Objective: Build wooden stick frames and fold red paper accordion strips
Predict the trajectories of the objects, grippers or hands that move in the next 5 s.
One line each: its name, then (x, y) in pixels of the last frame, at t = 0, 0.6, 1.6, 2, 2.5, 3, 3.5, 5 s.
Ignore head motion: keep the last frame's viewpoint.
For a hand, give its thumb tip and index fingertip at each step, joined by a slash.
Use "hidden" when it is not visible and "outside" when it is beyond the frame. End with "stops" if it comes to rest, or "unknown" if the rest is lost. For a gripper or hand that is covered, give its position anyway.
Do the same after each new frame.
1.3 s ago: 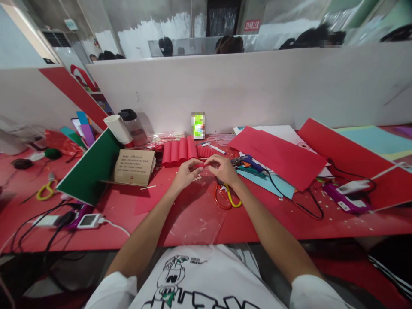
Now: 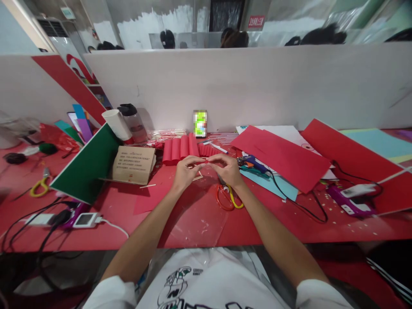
red paper accordion strip: (204, 162) (204, 163) (202, 165) (202, 165) (191, 149) (208, 128) (209, 144) (213, 143)
wooden stick frame: (198, 178) (198, 178) (198, 178) (198, 178) (198, 178) (198, 178) (198, 178) (192, 166)
left hand: (206, 164)/(206, 162) (205, 165)/(206, 164) (199, 169)/(200, 165) (196, 167)/(193, 168) (170, 146)/(164, 146) (171, 150)/(170, 153) (164, 171)/(167, 171) (169, 184)/(175, 185)
right hand: (208, 163)/(208, 161) (206, 163)/(208, 160) (203, 167)/(201, 164) (201, 171)/(199, 164) (216, 156)/(214, 154) (231, 125)/(231, 124) (222, 140)/(220, 139) (197, 159)/(192, 161)

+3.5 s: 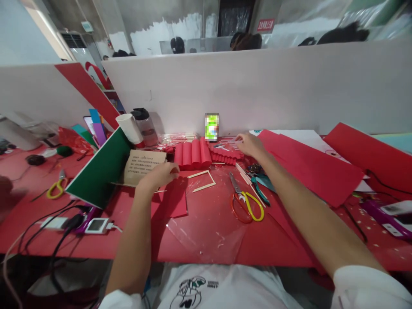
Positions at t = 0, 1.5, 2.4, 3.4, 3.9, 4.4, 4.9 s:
wooden stick frame: (202, 180) (206, 173) (217, 164) (220, 193) (246, 180) (228, 169) (207, 184)
clear plastic bag: (207, 228) (207, 228) (207, 228) (202, 212) (205, 205) (205, 190) (209, 179)
left hand: (175, 176)/(178, 176) (180, 190)/(187, 192) (205, 181)/(203, 175) (202, 179)/(201, 181) (200, 176)/(197, 175) (182, 168)/(173, 165) (191, 162)/(185, 156)
right hand: (236, 144)/(234, 143) (210, 164)/(205, 166) (224, 160)/(220, 157) (221, 182)/(215, 186) (242, 168)/(243, 172) (224, 168)/(225, 171) (232, 154)/(217, 164)

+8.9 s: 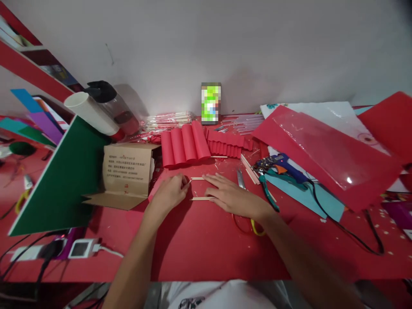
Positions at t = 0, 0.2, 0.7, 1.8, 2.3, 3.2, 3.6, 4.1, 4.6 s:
short wooden stick: (189, 184) (189, 182) (189, 173) (190, 168) (190, 169) (191, 170) (191, 170) (193, 169) (195, 172)
blue hot glue gun: (279, 163) (279, 163) (279, 163) (264, 136) (266, 106) (320, 97) outside (247, 151) (234, 170)
left hand: (187, 185)/(187, 188) (187, 185)/(186, 187) (187, 174)/(188, 177) (189, 172)/(188, 172) (188, 172)/(189, 173) (190, 173)/(189, 172) (190, 172)/(188, 171) (192, 172)/(193, 171) (193, 174)/(196, 176)
right hand: (211, 198)/(206, 199) (211, 195)/(207, 196) (287, 164)/(292, 171) (269, 146)/(274, 142) (266, 133)/(267, 119) (359, 88)/(345, 100) outside (250, 155)/(239, 165) (227, 170)/(228, 179)

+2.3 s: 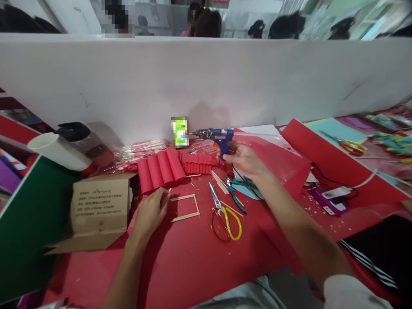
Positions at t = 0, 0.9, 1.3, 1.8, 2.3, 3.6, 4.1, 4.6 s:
blue hot glue gun: (218, 137) (241, 133) (272, 119) (211, 170) (207, 187) (202, 190) stops
right hand: (221, 156)/(220, 145) (255, 131)/(254, 136) (285, 138)/(284, 137) (211, 174)/(208, 182) (200, 188)/(203, 195) (198, 190)/(207, 198) stops

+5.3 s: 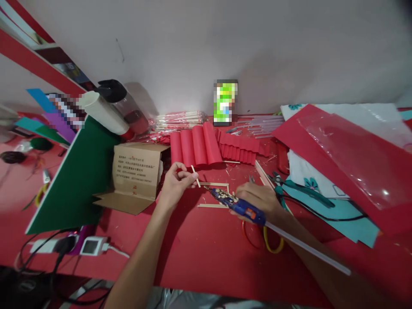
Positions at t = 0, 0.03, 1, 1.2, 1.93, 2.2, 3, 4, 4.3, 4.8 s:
short wooden stick: (196, 176) (195, 176) (195, 177) (194, 177) (195, 176) (196, 176) (196, 192) stops
blue hot glue gun: (239, 207) (238, 208) (228, 212) (230, 210) (229, 210) (237, 195) (257, 169) (252, 172) stops
left hand: (199, 174)/(185, 172) (199, 174)/(184, 172) (199, 173)/(183, 173) (199, 174)/(183, 173) (198, 173)/(183, 173) (198, 174)/(183, 174) (200, 190)/(191, 184) (201, 192)/(190, 188) (202, 192)/(190, 188) (200, 191)/(191, 184)
right hand: (232, 206)/(236, 204) (231, 206)/(236, 205) (232, 202)/(237, 211) (234, 200)/(238, 210) (226, 210)/(234, 210) (229, 203)/(235, 205) (256, 182)/(271, 188) (228, 201)/(226, 186) (214, 208)/(207, 189) (214, 204)/(206, 191)

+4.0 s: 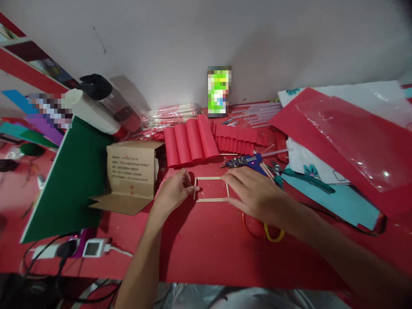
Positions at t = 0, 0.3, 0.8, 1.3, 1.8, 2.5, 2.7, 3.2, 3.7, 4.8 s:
left hand: (199, 188)/(188, 185) (200, 188)/(188, 185) (198, 186)/(189, 181) (195, 185)/(189, 178) (198, 187)/(191, 180) (199, 185)/(193, 178) (199, 186)/(193, 180) (200, 186)/(193, 180) (199, 186)/(193, 182) (198, 187)/(198, 186)
right hand: (227, 195)/(224, 180) (213, 203)/(205, 184) (213, 198)/(205, 186) (215, 198)/(203, 192) (213, 198)/(205, 190) (214, 198)/(205, 190) (214, 197)/(205, 190) (213, 199)/(205, 192) (213, 198)/(206, 194) (211, 199)/(209, 192)

